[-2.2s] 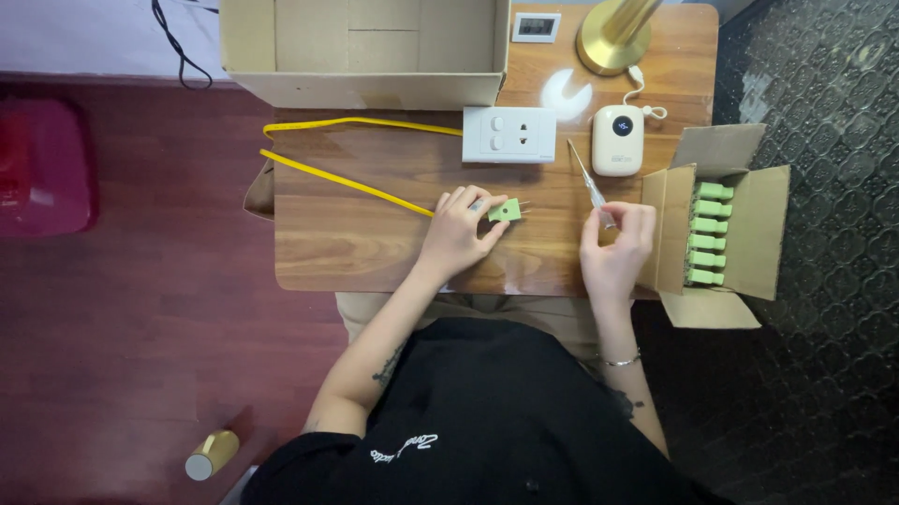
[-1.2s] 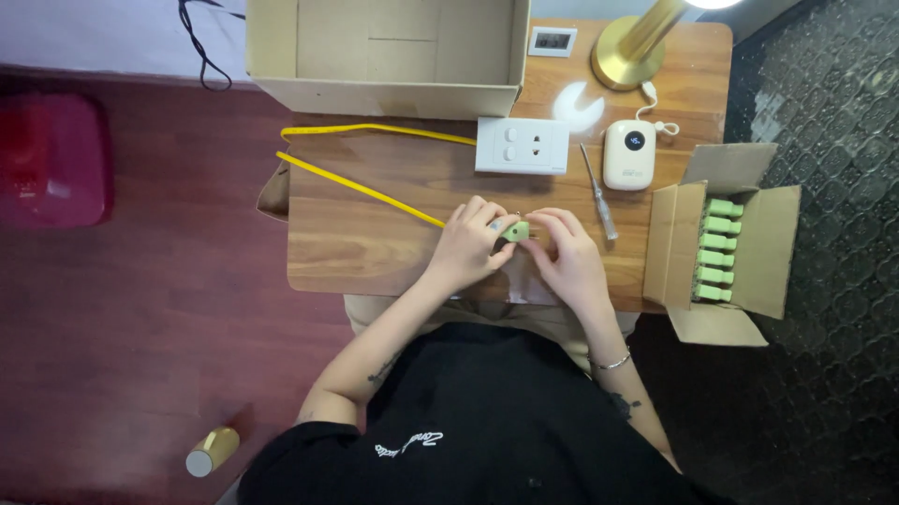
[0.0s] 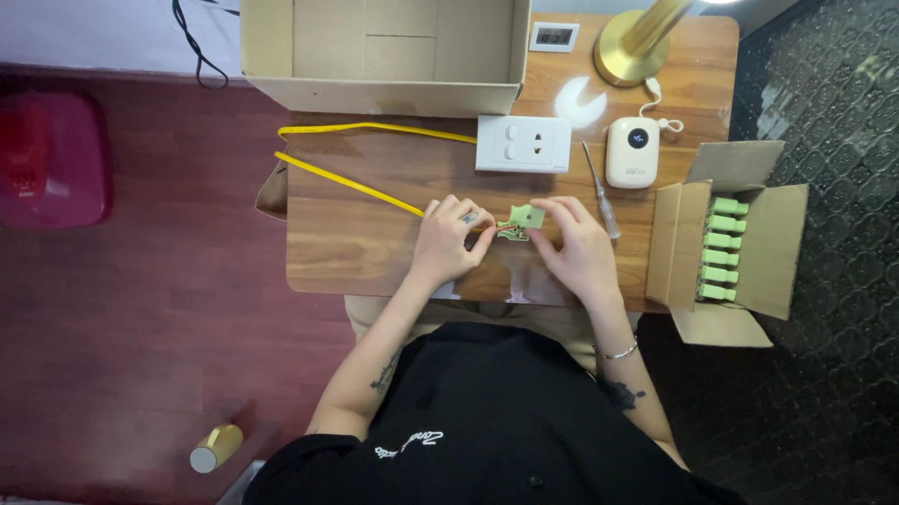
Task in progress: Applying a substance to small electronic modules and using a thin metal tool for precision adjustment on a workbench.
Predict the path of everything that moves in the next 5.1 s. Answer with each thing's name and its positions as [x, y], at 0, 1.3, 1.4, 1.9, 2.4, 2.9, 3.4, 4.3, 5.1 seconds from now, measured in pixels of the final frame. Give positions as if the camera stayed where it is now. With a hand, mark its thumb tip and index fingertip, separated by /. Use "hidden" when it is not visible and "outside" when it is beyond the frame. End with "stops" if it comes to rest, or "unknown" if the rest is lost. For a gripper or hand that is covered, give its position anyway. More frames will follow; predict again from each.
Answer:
green plug cover: [528, 216] [552, 197] stops
left hand: [493, 231]/[488, 229] [495, 232]/[489, 229] [494, 232]/[490, 230] [494, 231]/[490, 229] [495, 231]/[491, 229] [495, 232]/[491, 229] [495, 232]/[491, 229] [484, 242]/[492, 231] [511, 187]/[519, 184]
right hand: [530, 231]/[531, 205] [549, 217]/[545, 214] [540, 223]/[538, 223] [540, 223]/[541, 226] [559, 217]/[560, 220] [535, 238]/[534, 236] [538, 235]/[538, 235] [526, 240]/[528, 221] [527, 239]/[531, 219]

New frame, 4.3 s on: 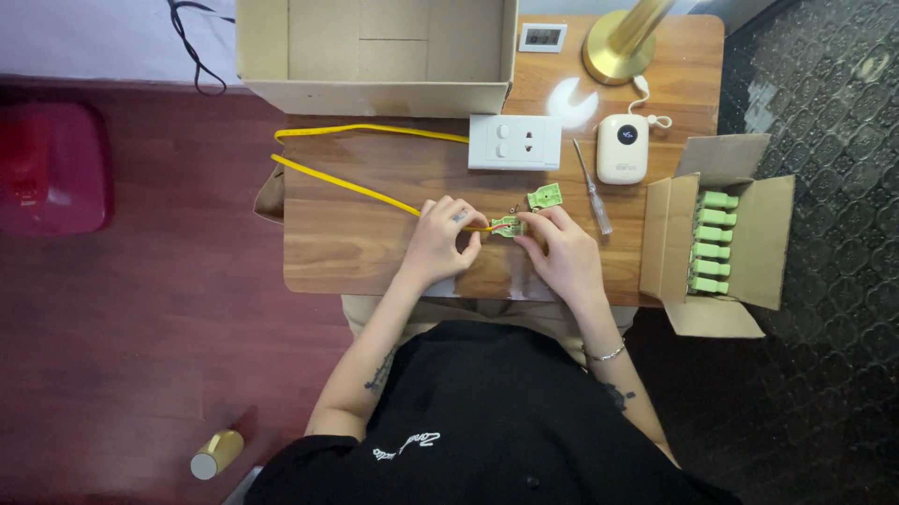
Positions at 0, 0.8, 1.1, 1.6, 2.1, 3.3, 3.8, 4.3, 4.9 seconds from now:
left hand: [476, 239]/[484, 228] [502, 184]/[509, 182] [488, 187]/[496, 185] [508, 238]/[508, 216] stops
right hand: [518, 237]/[519, 218] [518, 235]/[521, 215] [517, 236]/[520, 216] [541, 222]/[542, 220] [526, 228]/[525, 228] [538, 219]/[539, 218] [527, 221]/[529, 221] [523, 225]/[523, 216] [541, 204]/[543, 194]

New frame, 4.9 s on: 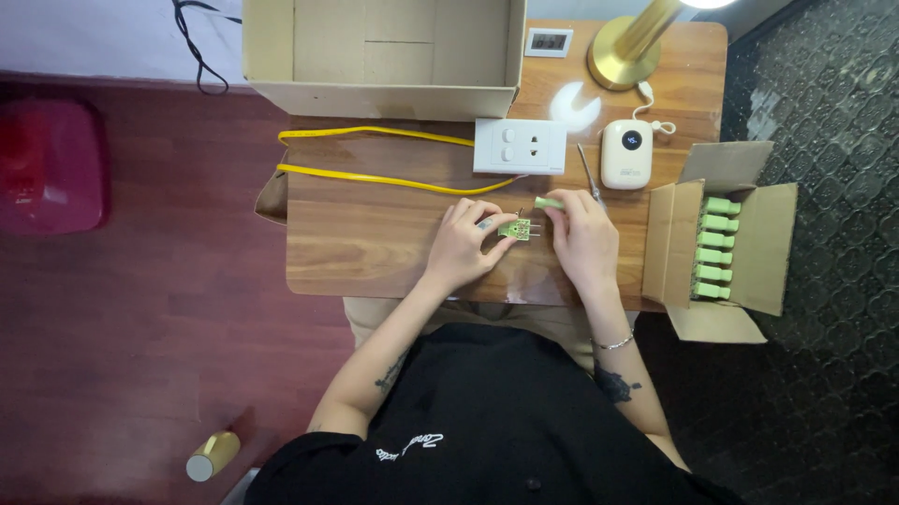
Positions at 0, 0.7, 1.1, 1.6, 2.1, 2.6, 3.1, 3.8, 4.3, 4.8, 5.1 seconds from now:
green plug cover: [549, 203] [544, 202] [537, 215] [516, 229] stops
left hand: [512, 240]/[514, 220] [512, 240]/[514, 221] [512, 244]/[515, 210] [506, 246]/[513, 210] [501, 245]/[511, 216] [507, 245]/[513, 220] [508, 250]/[513, 238] [514, 214]/[509, 210] [513, 241]/[509, 231] stops
right hand: [547, 208]/[549, 198] [543, 217]/[554, 193] [536, 232]/[541, 206] [518, 245]/[517, 221] [521, 246]/[519, 222] [522, 248]/[518, 225] [527, 249]/[528, 234] [524, 247]/[522, 224] stops

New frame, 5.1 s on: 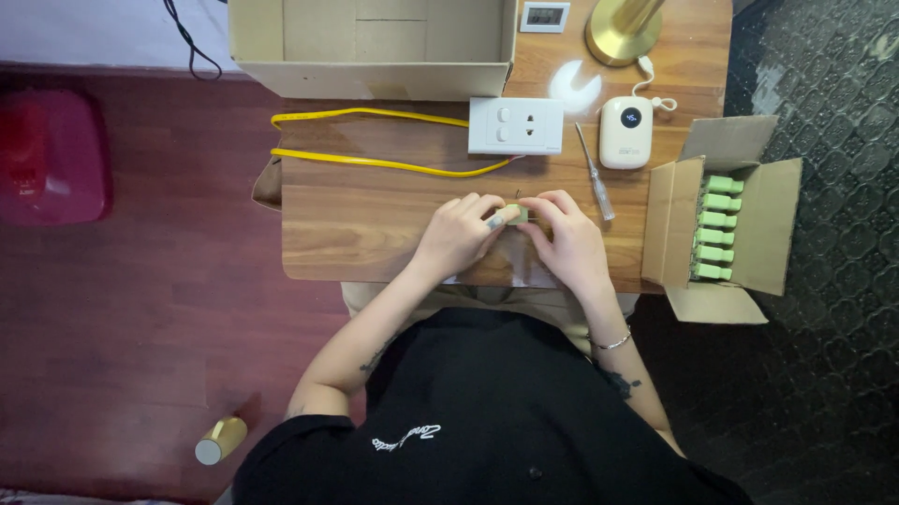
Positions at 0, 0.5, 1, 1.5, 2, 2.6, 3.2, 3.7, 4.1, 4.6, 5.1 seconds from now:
clear-handled screwdriver: [594, 174] [594, 174] [594, 174] [594, 174] [594, 174] [597, 179] [577, 204] [548, 219] [548, 220] [550, 219] [553, 213]
green plug cover: [518, 213] [506, 196] [501, 181] [500, 179] [503, 184] stops
green plug base: [518, 217] [506, 199] [501, 184] [499, 180] [501, 185] stops
metal plug prong: hidden [514, 184] [506, 161] [509, 161] [510, 162] [511, 164] [508, 163] [515, 166] [518, 170] [519, 171] [513, 166]
metal plug prong: hidden [520, 189] [515, 164] [516, 163] [517, 164] stops
left hand: [504, 225]/[503, 219] [493, 211]/[498, 189] [488, 190]/[496, 177] [495, 192]/[496, 177] [496, 196]/[498, 181] stops
right hand: [522, 225]/[520, 204] [529, 192]/[524, 191] [524, 189]/[524, 190] [507, 186]/[513, 186] [504, 187]/[515, 187] [593, 198]/[608, 193] [590, 220]/[592, 210] [568, 238]/[557, 228] [570, 242]/[555, 232] [558, 233]/[555, 219] [562, 220]/[558, 204]

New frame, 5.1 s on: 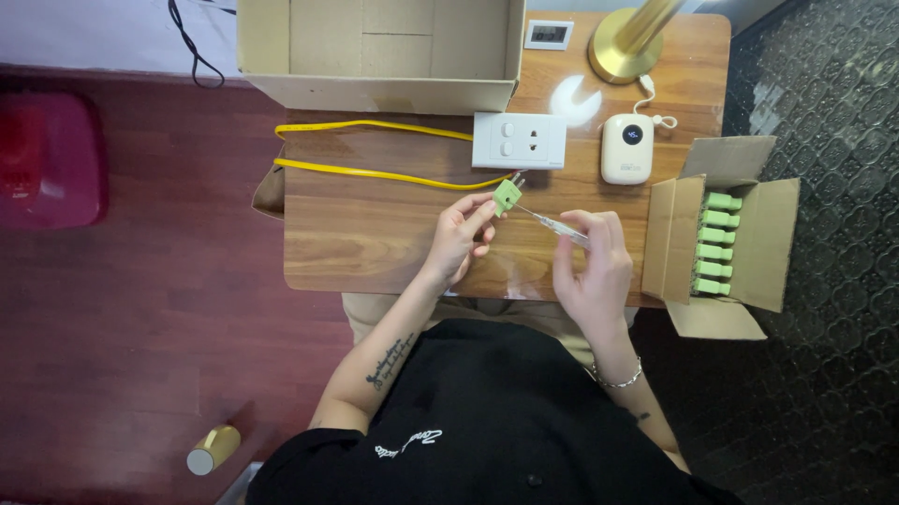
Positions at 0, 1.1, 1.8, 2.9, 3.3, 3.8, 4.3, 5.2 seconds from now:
right hand: [565, 232]/[561, 216] [564, 222]/[567, 221] [568, 224]/[569, 218] [559, 226]/[562, 223] [555, 230]/[565, 232] [550, 225]/[572, 247] [561, 239]/[573, 234] [554, 237]/[565, 241]

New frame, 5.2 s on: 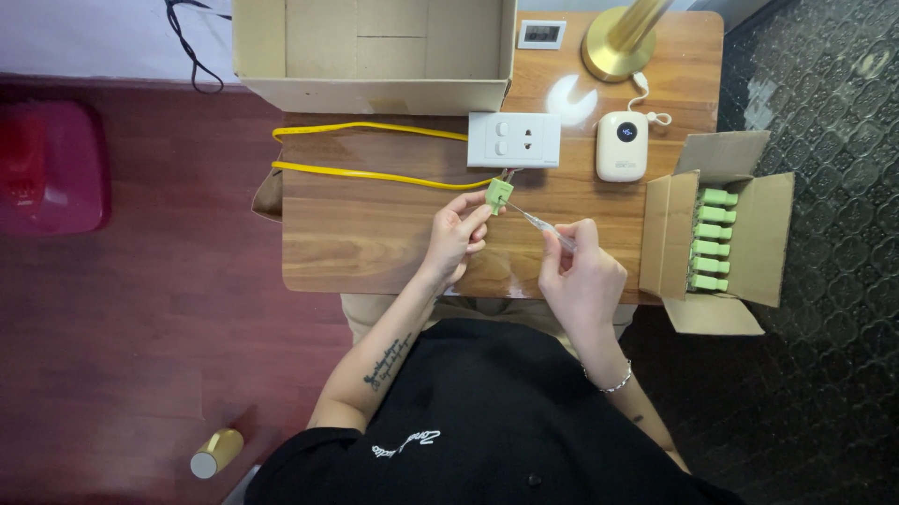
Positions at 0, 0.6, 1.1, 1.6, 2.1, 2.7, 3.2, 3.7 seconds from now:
clear-handled screwdriver: [542, 226] [610, 207] [589, 207] [606, 196] stops
green plug cover: [497, 194] [495, 189] [502, 193] [726, 179] hidden hidden hidden hidden
green plug base: [496, 195] [494, 192] [500, 195] [724, 181] hidden hidden hidden hidden
left hand: [491, 207]/[494, 192] [487, 202]/[491, 192] [496, 204]/[497, 192] [724, 190]/[742, 164] [710, 182]/[728, 195] [690, 186]/[708, 196] [698, 199]/[691, 214] [692, 181]/[718, 179]
right hand: [549, 235]/[560, 239] [618, 214]/[627, 214] [590, 229]/[597, 218] [736, 234]/[724, 199] [756, 214]/[726, 210] [736, 212]/[718, 200] [702, 223]/[713, 195] [711, 240]/[703, 186]

